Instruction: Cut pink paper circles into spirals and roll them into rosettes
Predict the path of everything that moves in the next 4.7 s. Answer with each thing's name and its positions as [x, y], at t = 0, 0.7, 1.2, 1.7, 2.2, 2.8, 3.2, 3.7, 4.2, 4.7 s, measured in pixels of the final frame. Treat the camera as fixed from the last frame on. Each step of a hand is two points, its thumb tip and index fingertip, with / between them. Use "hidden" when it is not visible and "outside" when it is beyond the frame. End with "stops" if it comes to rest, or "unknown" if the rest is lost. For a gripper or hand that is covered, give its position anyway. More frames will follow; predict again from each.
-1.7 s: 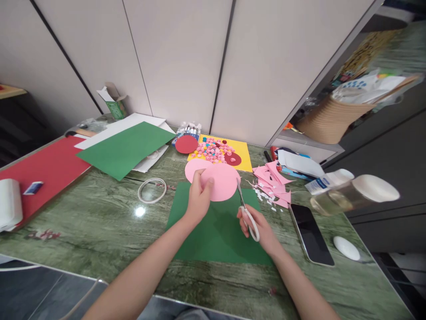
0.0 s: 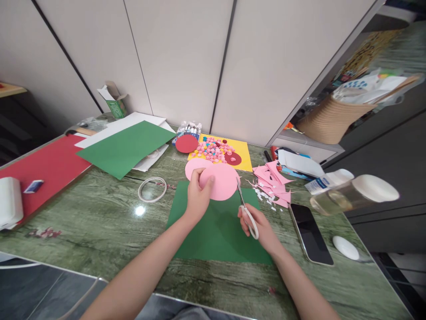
pink paper circle: [219, 182] [221, 185] [219, 183] [226, 178] stops
left hand: [212, 177]/[208, 173] [215, 179]/[211, 173] [213, 177]/[208, 172] [225, 185]/[219, 174] [224, 186]/[217, 173] [220, 184]/[216, 173] [220, 184]/[217, 174] [218, 182]/[215, 173] [220, 185]/[217, 174] [216, 179]/[215, 174]

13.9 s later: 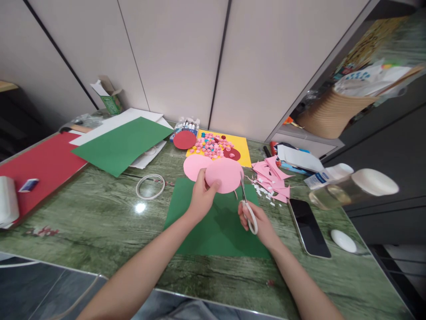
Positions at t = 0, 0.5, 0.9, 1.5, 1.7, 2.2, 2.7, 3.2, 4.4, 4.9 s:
left hand: [219, 181]/[215, 173] [217, 182]/[216, 173] [218, 182]/[215, 171] [215, 177]/[213, 170] [217, 178]/[215, 171] [217, 178]/[217, 171] [213, 175]/[212, 168] [215, 177]/[214, 170] stops

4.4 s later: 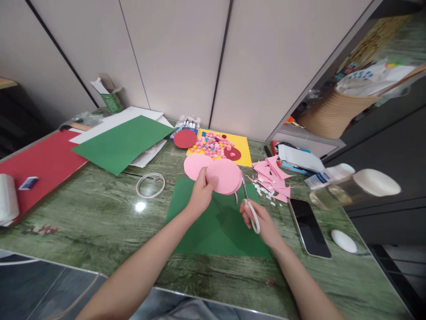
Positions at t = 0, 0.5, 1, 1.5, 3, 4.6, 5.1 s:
pink paper circle: [224, 176] [223, 176] [223, 175] [221, 174] [220, 173] [215, 174] [216, 174]
white-handled scissors: [248, 202] [248, 202] [248, 201] [260, 194] [252, 199] hidden hidden
right hand: [244, 205]/[243, 213] [244, 205]/[243, 214] [244, 205]/[244, 214] [258, 195]/[253, 205] [254, 197]/[247, 201] unknown

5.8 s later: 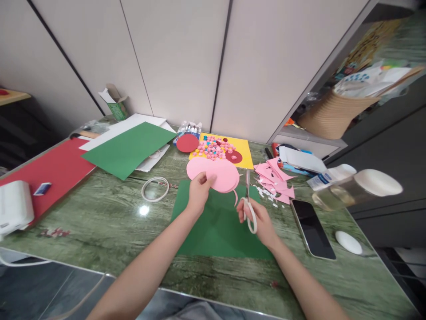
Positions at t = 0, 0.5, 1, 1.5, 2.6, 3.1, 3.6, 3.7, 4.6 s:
left hand: [215, 176]/[215, 176] [211, 173]/[211, 168] [216, 177]/[215, 173] [216, 178]/[216, 172] [220, 180]/[216, 170] [221, 184]/[217, 172] stops
right hand: [244, 204]/[240, 209] [240, 208]/[236, 217] stops

